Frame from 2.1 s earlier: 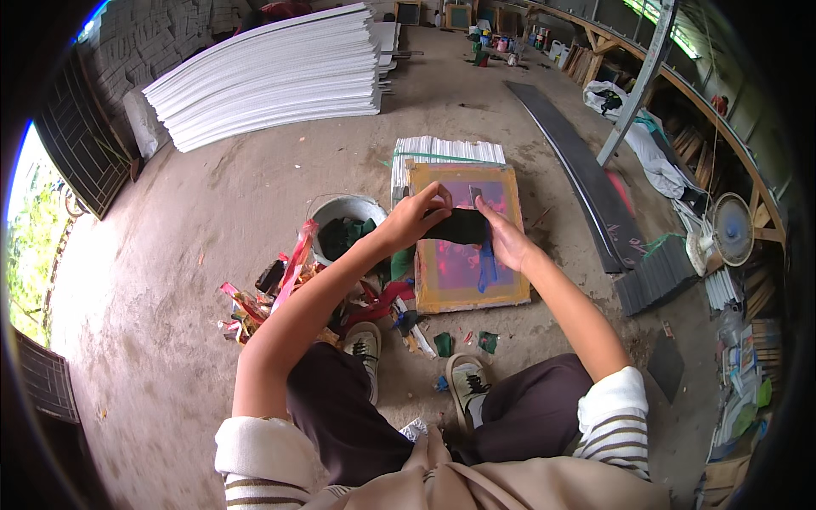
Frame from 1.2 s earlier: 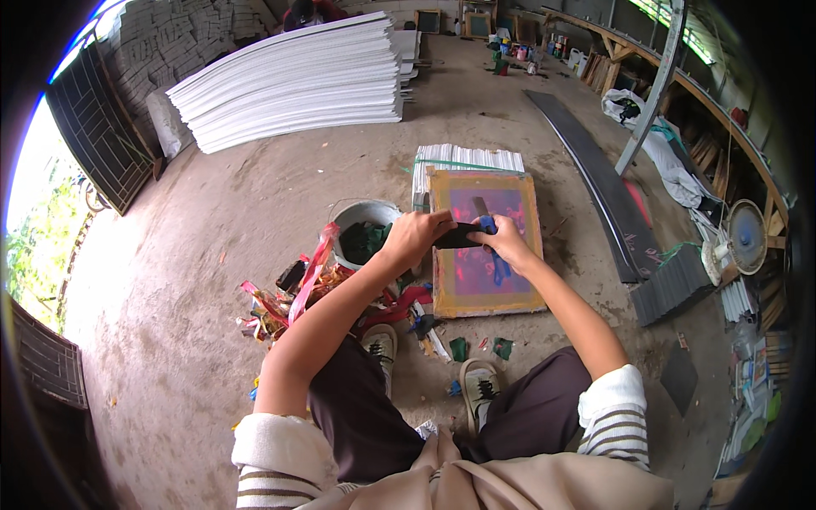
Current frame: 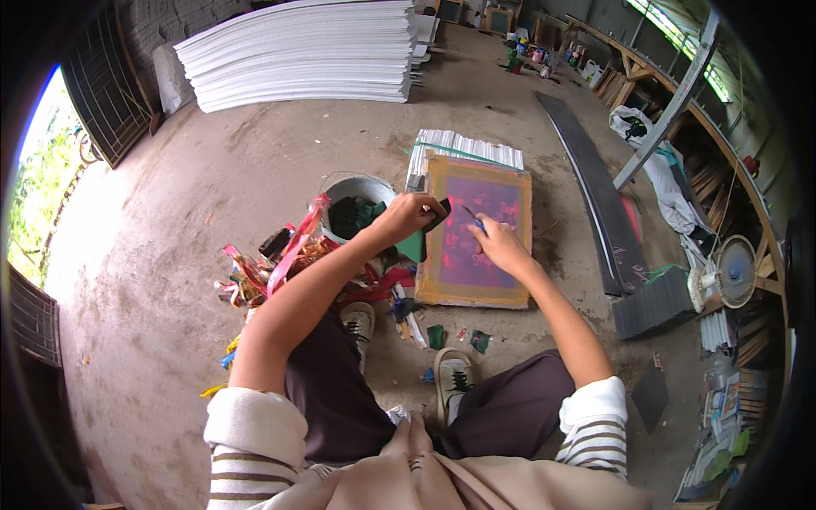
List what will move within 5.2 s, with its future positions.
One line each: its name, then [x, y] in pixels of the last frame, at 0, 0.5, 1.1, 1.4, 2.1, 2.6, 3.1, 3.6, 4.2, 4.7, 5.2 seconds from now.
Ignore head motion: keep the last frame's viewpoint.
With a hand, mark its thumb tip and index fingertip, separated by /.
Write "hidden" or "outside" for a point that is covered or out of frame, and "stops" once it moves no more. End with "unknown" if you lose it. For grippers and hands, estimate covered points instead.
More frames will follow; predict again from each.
blue utility knife: [481, 226] [469, 229] [463, 233] [458, 231] [455, 229] [463, 258] [463, 265] [466, 269] [488, 213] [492, 199] [500, 205]
large green cloth: [422, 232] [413, 244] [428, 249] [432, 233] [426, 235] [417, 251] [424, 245] [408, 225] [433, 242] [443, 236] [432, 256]
left hand: [432, 217]/[443, 212] [436, 215]/[449, 202] [444, 225]/[460, 206] [440, 221]/[456, 206] [433, 220]/[451, 197] [437, 222]/[455, 212] [427, 219]/[449, 210] [416, 192]/[430, 171] [435, 215]/[449, 204] [461, 227]/[445, 193] [449, 237]/[457, 232]
right hand: [469, 226]/[475, 219] [464, 234]/[473, 231] [459, 233]/[472, 237] [455, 233]/[467, 242] [450, 231]/[461, 238] [447, 239]/[453, 251] [445, 241]/[454, 258] [450, 260]/[461, 272] [464, 223]/[480, 216] [466, 203]/[480, 207] [476, 205]/[485, 208]

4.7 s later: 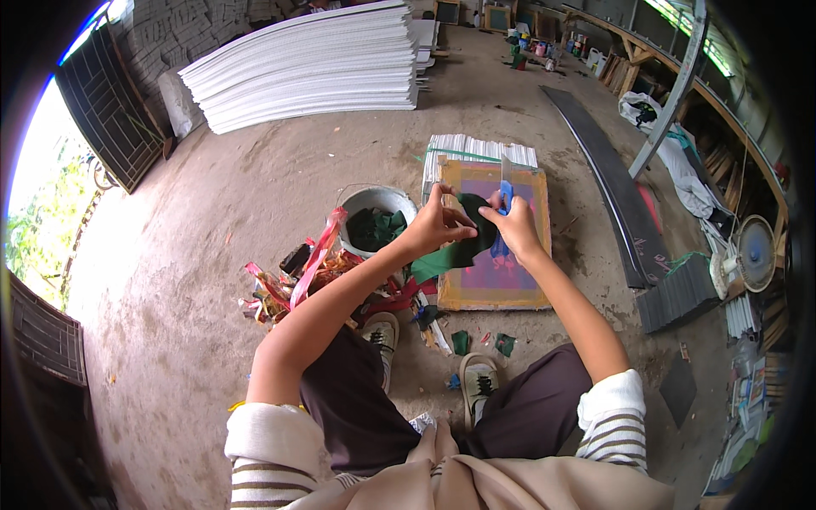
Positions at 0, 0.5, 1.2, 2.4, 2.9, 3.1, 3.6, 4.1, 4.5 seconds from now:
blue utility knife: [505, 201] [513, 207] [463, 227] hidden [501, 223] [522, 232] [442, 273] [431, 313] [424, 301]
large green cloth: [459, 242] [450, 262] [428, 239] [440, 242] [437, 260] [417, 256] [376, 209] [380, 229] hidden
small green cloth piece: hidden hidden hidden hidden [470, 230] [505, 244] [492, 252] stops
left hand: [475, 232]/[457, 199] [465, 243]/[472, 238] [442, 218]/[455, 192] [450, 233]/[465, 205] [449, 245]/[461, 220] [423, 248]/[434, 229] [373, 186]/[374, 176] [372, 257]/[376, 250] [403, 256]/[400, 224]
right hand: [479, 208]/[493, 210] [490, 209]/[499, 211] [460, 231]/[472, 229] [502, 275]/[511, 279] [477, 227]/[487, 223] [510, 243]/[517, 235] [436, 280]/[438, 269] [432, 308]/[430, 298] [438, 256]/[437, 253]

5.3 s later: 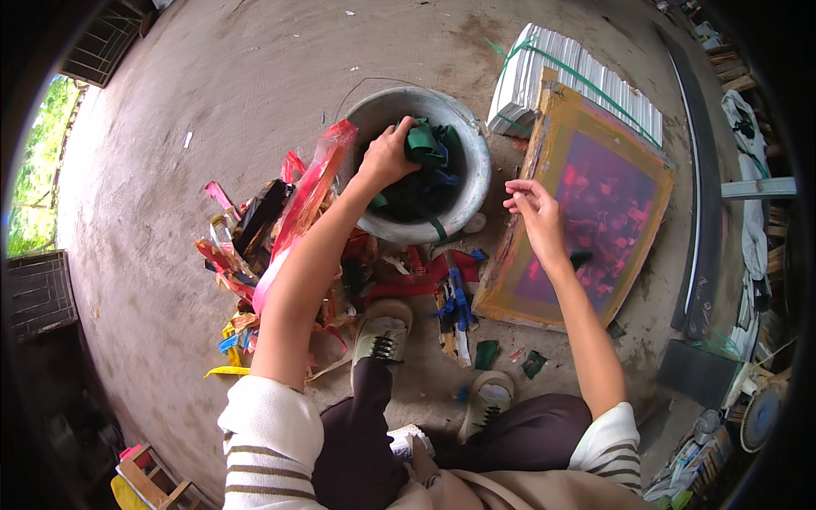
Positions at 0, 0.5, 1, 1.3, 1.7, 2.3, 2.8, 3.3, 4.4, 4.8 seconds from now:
bunch of green fabric scraps: [428, 145] [382, 114] [390, 115] [396, 114] [427, 129] stops
large black cloth: hidden hidden hidden [459, 172] [445, 148] [430, 156] [430, 162] [496, 172] [548, 348] [413, 286]
left hand: [415, 165]/[414, 122] [388, 141]/[366, 102] [391, 149]/[372, 107] [398, 149]/[377, 105] [431, 139]/[426, 118] [420, 154]/[407, 159] [414, 162]/[404, 158] [485, 185]/[489, 152] [565, 363]/[565, 322] [403, 275]/[430, 265]
right hand: [514, 191]/[507, 184] [437, 192]/[437, 182] [408, 185]/[401, 182] [456, 175]/[452, 159] [461, 165]/[461, 143] [432, 148]/[439, 143] [460, 125]/[467, 123] [545, 131]/[545, 154] [570, 343]/[612, 276] [592, 309]/[600, 285]

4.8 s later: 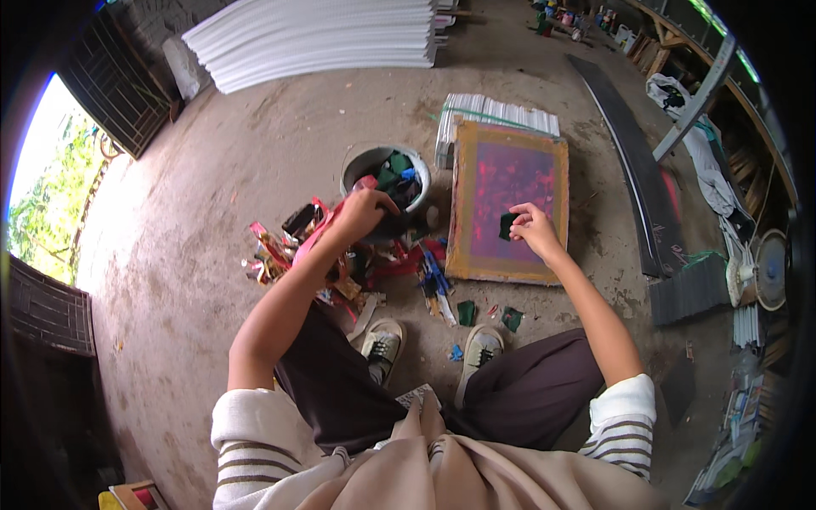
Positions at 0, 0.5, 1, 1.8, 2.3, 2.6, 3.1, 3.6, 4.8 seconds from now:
blue utility knife: [436, 278] [439, 288] [441, 260] [532, 189] [477, 188] [471, 191] [478, 203] [484, 224] [515, 173]
large black cloth: [386, 222] [364, 231] [382, 209] [481, 198] [450, 184] [454, 188] [469, 193] [450, 210] [474, 200]
left hand: [380, 213]/[394, 209] [357, 234]/[366, 227] [380, 219]/[392, 205] [467, 197]/[473, 191] [443, 181]/[453, 164] [451, 187]/[463, 169] [459, 198]/[476, 186] [443, 199]/[458, 176] [479, 223]/[470, 184]
right hand: [511, 228]/[509, 212] [432, 274]/[432, 265] [433, 254]/[431, 256] [506, 180]/[525, 180] [483, 198]/[493, 192] [485, 203]/[489, 201] [487, 213]/[488, 216] [491, 230]/[497, 230] [486, 186]/[507, 180]

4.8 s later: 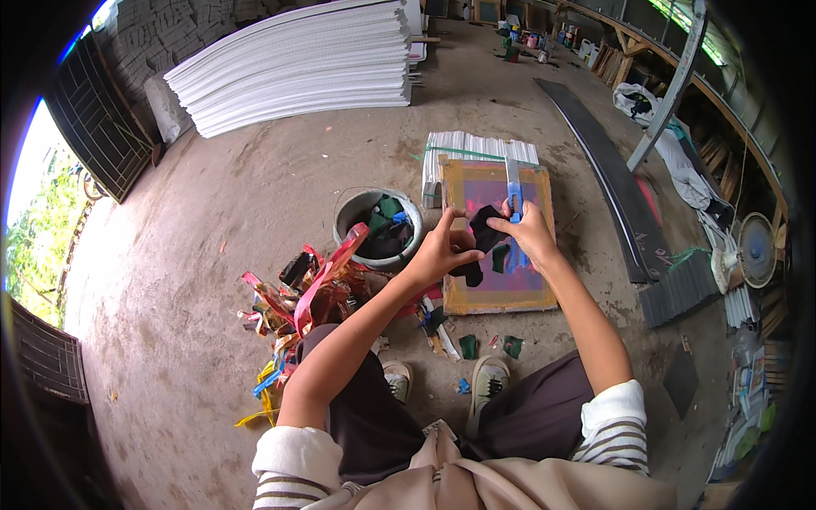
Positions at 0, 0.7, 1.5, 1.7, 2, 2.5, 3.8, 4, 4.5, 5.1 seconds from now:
blue utility knife: [515, 210] [473, 244] [468, 290] [444, 314] [447, 322] stops
small green cloth piece: [500, 258] [500, 258] [500, 258] [500, 258] [500, 258] [500, 258] [496, 249] [490, 241] [490, 232] [485, 232]
large black cloth: [478, 240] [440, 254] [388, 228] [391, 230] stops
small black cloth piece: hidden hidden [393, 205] [389, 241] [401, 238] [450, 277] [462, 300] stops
small white plastic bottle: [424, 254] [424, 254] [424, 254] [424, 254] [424, 254] hidden [439, 253] [446, 235] [475, 243] [475, 242]
left hand: [483, 261]/[470, 224] [452, 247]/[462, 211] [392, 218]/[394, 201] [395, 243]/[392, 233] [402, 244]/[392, 242] [447, 278]/[453, 266] [436, 256]/[432, 242] [456, 239]/[444, 230] [485, 248]/[469, 249] [477, 250]/[465, 245]
right hand: [486, 224]/[505, 217] [475, 252]/[489, 250] [467, 297]/[472, 291] [442, 317]/[447, 306] [444, 314]/[446, 306] [531, 269]/[531, 264] [492, 249]/[493, 248] [489, 243]/[488, 241] [487, 234]/[483, 235] [488, 236]/[482, 237]

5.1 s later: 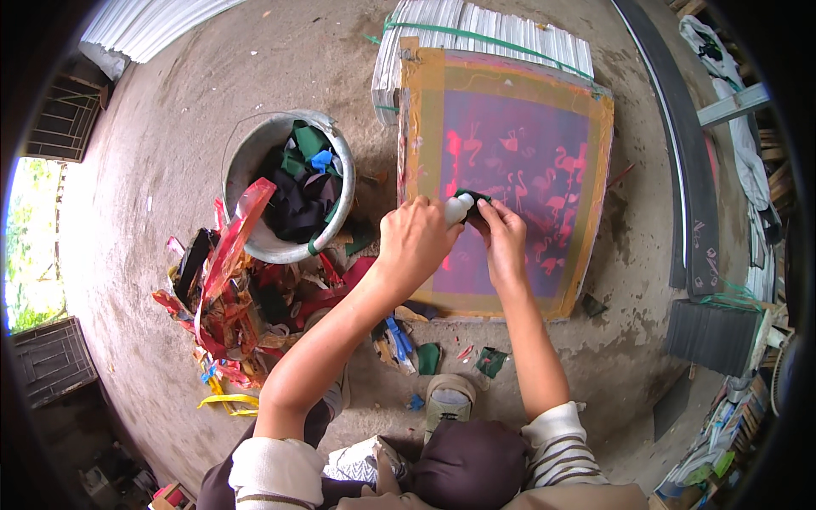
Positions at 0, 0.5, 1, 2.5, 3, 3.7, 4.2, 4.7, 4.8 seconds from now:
small green cloth piece: [473, 204] [491, 152] [463, 178] [498, 152] [521, 170] [500, 196] [546, 147] [514, 185] [512, 176]
small black cloth piece: [422, 309] [422, 309] [422, 309] [422, 309] [422, 309] [425, 281] [436, 235] [422, 217] [422, 213]
small white plastic bottle: [454, 209] [377, 222] [373, 228] hidden hidden [376, 227] stops
left hand: [455, 229]/[434, 214] [395, 224]/[383, 207] [383, 229]/[367, 207] [398, 234]/[399, 206] [399, 245]/[404, 219] [422, 281]/[420, 273] [427, 233]/[418, 228] [416, 212]/[402, 199] [416, 206]/[402, 193]
right hand: [481, 201]/[471, 198] [475, 189]/[473, 160] [455, 201]/[450, 170] [480, 192]/[489, 160] [501, 201]/[509, 170] [497, 211]/[491, 184] [517, 172]/[520, 145] [499, 202]/[494, 174] [506, 198]/[497, 171]

